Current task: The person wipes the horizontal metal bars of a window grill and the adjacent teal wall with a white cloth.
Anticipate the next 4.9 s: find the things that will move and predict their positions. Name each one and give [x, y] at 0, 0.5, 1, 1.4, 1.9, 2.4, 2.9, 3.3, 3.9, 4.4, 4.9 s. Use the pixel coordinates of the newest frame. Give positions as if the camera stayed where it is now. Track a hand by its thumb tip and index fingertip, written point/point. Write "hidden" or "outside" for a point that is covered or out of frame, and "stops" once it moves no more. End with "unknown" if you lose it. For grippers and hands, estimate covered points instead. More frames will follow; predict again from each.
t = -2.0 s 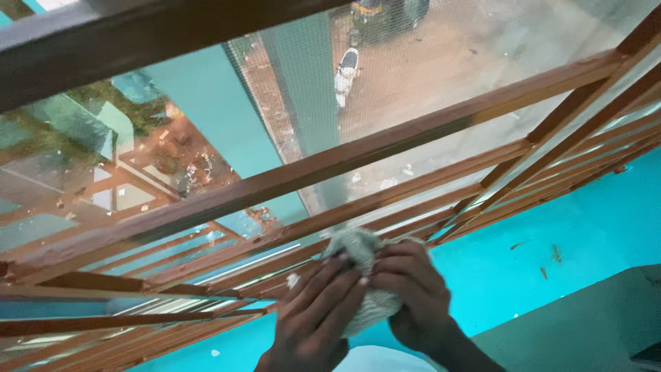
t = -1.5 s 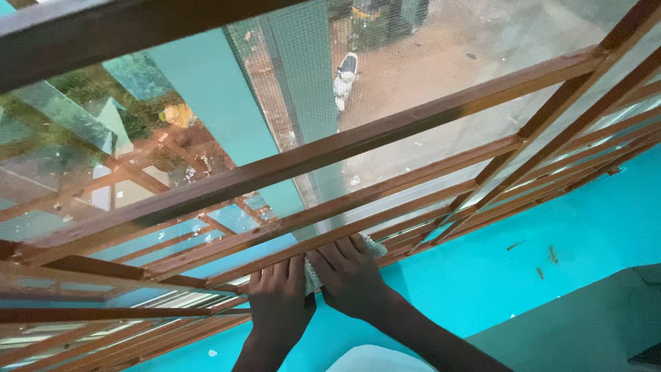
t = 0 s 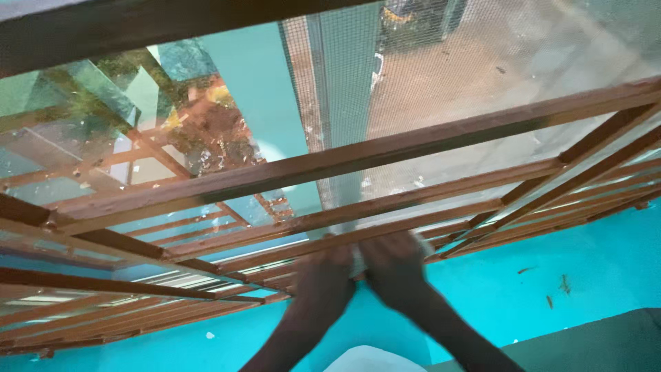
white cloth: [358, 260] [388, 249] [315, 267] [327, 297] [312, 277] [316, 274] [313, 274] [311, 278] [397, 260] [310, 282] [391, 259]
left hand: [345, 271]/[343, 259] [367, 259]/[370, 245] [295, 289]/[301, 256] [309, 320]/[320, 285] [304, 294]/[306, 251] [293, 291]/[300, 251] [296, 294]/[299, 248] [303, 286]/[302, 255] [380, 273]/[382, 259] [300, 297]/[303, 277] [381, 269]/[377, 257]
right hand: [367, 258]/[363, 243] [398, 253]/[393, 232] [325, 269]/[314, 247] [343, 305]/[331, 289] [325, 275]/[315, 250] [340, 276]/[327, 254] [322, 287]/[318, 254] [327, 277]/[318, 256] [396, 251]/[399, 233] [317, 280]/[317, 261] [389, 251]/[394, 235]

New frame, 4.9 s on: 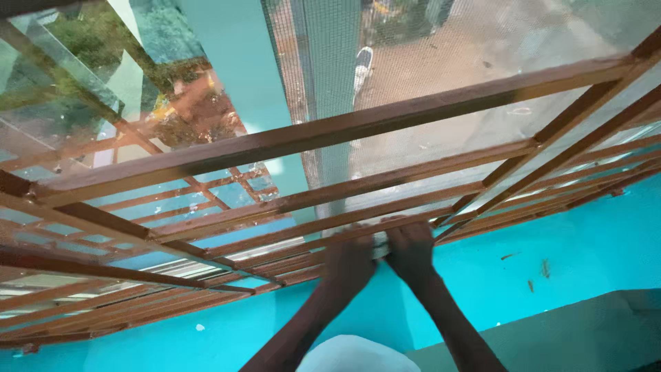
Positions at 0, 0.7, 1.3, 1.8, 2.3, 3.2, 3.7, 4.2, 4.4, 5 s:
white cloth: [380, 245] [393, 237] [333, 261] [401, 248] [311, 271] [317, 276] [312, 278] [317, 271] [314, 270] [311, 274]
left hand: [370, 255]/[367, 243] [378, 256]/[376, 248] [325, 275]/[327, 246] [383, 259]/[386, 248] [302, 286]/[305, 265] [298, 291]/[304, 265] [304, 292]/[305, 264] [300, 284]/[305, 263] [297, 286]/[298, 258] [297, 287]/[301, 265]
right hand: [378, 237]/[383, 222] [393, 234]/[399, 219] [337, 252]/[341, 237] [397, 239]/[400, 224] [326, 272]/[323, 248] [335, 283]/[323, 261] [318, 290]/[316, 258] [329, 277]/[328, 254] [328, 278]/[323, 245] [324, 271]/[315, 259]

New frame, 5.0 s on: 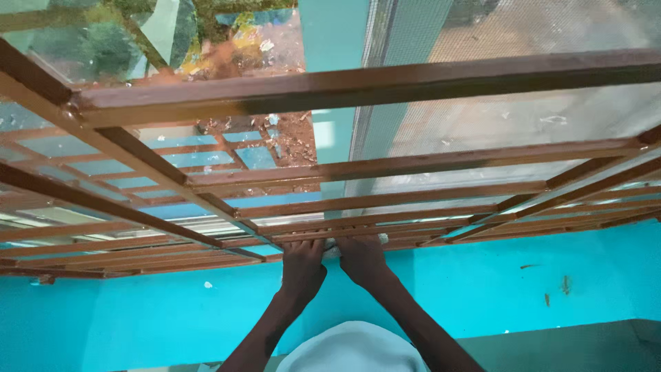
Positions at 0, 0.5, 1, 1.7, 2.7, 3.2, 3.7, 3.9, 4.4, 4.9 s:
white cloth: [332, 248] [331, 251] [401, 245] [337, 249] [367, 243] [382, 245] [406, 238] [359, 243] [366, 239] [396, 238]
left hand: [314, 259]/[321, 238] [316, 252]/[318, 245] [391, 244]/[391, 236] [333, 247]/[333, 234] [362, 245]/[359, 232] [377, 243]/[373, 224] [395, 246]/[395, 233] [353, 249]/[351, 237] [366, 243]/[361, 228] [383, 245]/[389, 230]
right hand: [345, 247]/[338, 234] [347, 247]/[341, 237] [406, 234]/[406, 226] [343, 242]/[344, 231] [379, 240]/[379, 228] [389, 238]/[389, 224] [407, 231]/[411, 222] [369, 235]/[370, 225] [377, 238]/[379, 235] [400, 235]/[406, 221]

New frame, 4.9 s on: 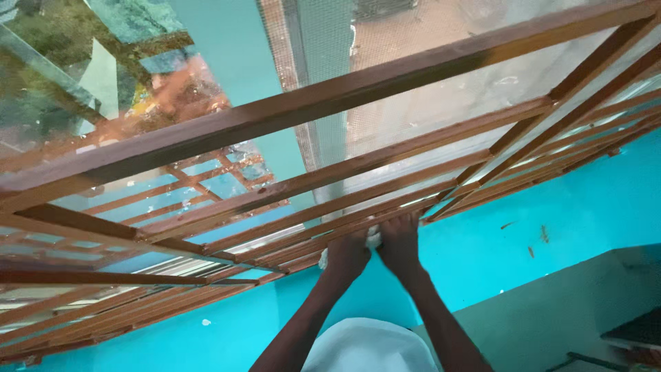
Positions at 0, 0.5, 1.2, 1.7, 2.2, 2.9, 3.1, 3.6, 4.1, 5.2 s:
white cloth: [373, 239] [335, 275] [328, 259] [339, 250] [367, 241] [328, 250] [347, 243] [379, 235] [330, 247] [338, 265]
left hand: [363, 249]/[366, 232] [325, 285]/[329, 260] [315, 268]/[317, 258] [332, 255]/[330, 238] [360, 249]/[357, 237] [324, 254]/[322, 235] [343, 245]/[338, 228] [371, 243]/[369, 234] [323, 254]/[321, 236] [323, 272]/[324, 253]
right hand: [376, 235]/[378, 220] [347, 277]/[339, 260] [340, 260]/[338, 252] [350, 241]/[345, 229] [372, 230]/[369, 219] [334, 238]/[333, 220] [355, 234]/[353, 218] [382, 224]/[381, 213] [338, 242]/[335, 232] [351, 269]/[349, 247]

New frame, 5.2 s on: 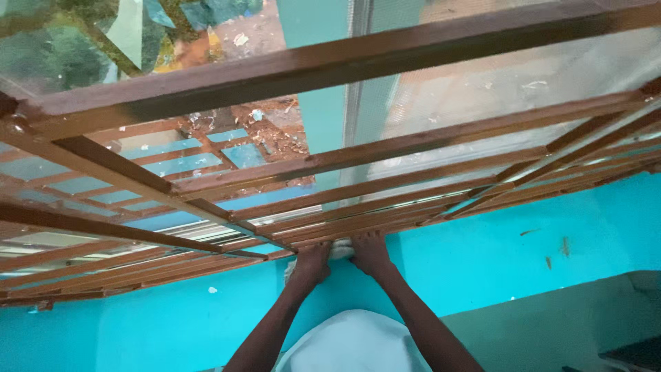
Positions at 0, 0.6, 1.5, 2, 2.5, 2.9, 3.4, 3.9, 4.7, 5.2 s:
white cloth: [340, 250] [325, 246] [348, 237] [342, 240] [377, 231] [326, 242] [368, 228] [334, 242] [373, 228] [349, 268]
left hand: [324, 255]/[327, 237] [313, 256]/[316, 242] [337, 239]/[336, 240] [335, 242]/[334, 243] [363, 233]/[363, 231] [314, 248]/[316, 242] [359, 231]/[359, 227] [326, 241]/[329, 234] [361, 238]/[363, 231] [335, 275]/[339, 262]
right hand: [352, 256]/[352, 234] [337, 246]/[333, 234] [361, 233]/[354, 224] [355, 237]/[348, 231] [390, 230]/[384, 221] [333, 236]/[329, 227] [382, 225]/[377, 221] [347, 234]/[346, 225] [382, 222]/[380, 221] [359, 278]/[359, 262]

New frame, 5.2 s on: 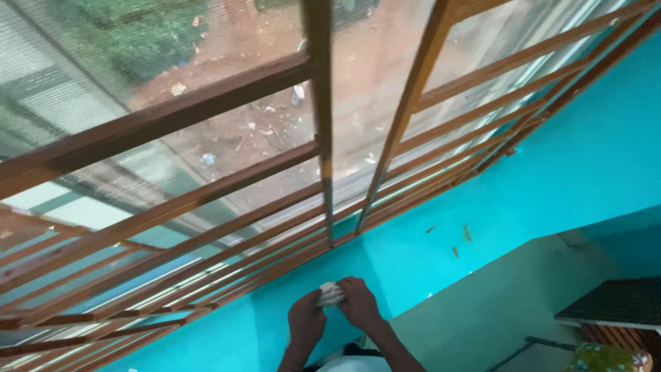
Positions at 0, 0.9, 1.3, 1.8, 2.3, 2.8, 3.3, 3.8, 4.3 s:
white cloth: [330, 295] [347, 278] [277, 262] [251, 269] [300, 250] [347, 225] [352, 217] [261, 264] [345, 225]
left hand: [318, 306]/[319, 291] [331, 299]/[334, 275] [253, 291]/[253, 265] [251, 277]/[233, 250] [286, 249]/[280, 217] [336, 228]/[330, 206] [338, 233]/[334, 206] [254, 272]/[246, 247] [333, 233]/[327, 226]
right hand: [341, 302]/[338, 286] [371, 292]/[358, 263] [313, 271]/[285, 245] [251, 268]/[254, 242] [303, 239]/[299, 213] [347, 215]/[348, 197] [350, 211]/[354, 191] [273, 266]/[258, 234] [342, 220]/[342, 202]

